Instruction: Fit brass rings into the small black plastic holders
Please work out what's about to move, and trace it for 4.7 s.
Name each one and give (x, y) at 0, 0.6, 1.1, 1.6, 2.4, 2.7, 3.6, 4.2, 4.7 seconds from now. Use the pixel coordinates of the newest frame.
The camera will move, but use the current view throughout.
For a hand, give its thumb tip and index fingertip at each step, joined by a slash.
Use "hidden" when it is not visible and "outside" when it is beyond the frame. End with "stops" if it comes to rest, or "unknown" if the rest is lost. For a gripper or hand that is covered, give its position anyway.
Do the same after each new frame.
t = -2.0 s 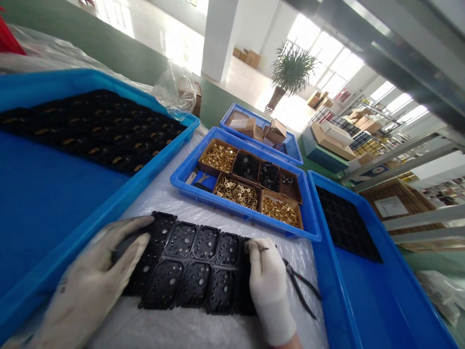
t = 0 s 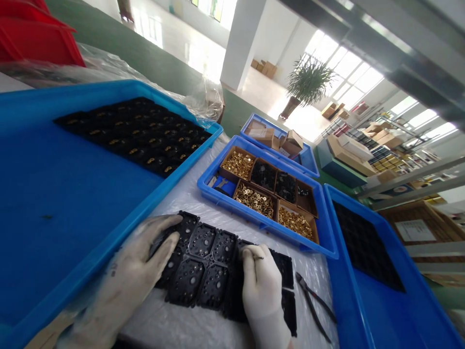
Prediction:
thin dark-handled brush: (256, 257) (268, 274) (261, 270) (270, 315) (257, 316) (235, 290) (231, 294) (235, 246) (226, 245)
right hand: (255, 255)/(245, 258) (256, 260)/(245, 259) (257, 266)/(246, 268) (254, 295)/(243, 297) (246, 301)/(234, 300) (227, 284)/(216, 288) (224, 285)/(212, 290) (233, 241)/(224, 245) (222, 242)/(216, 248)

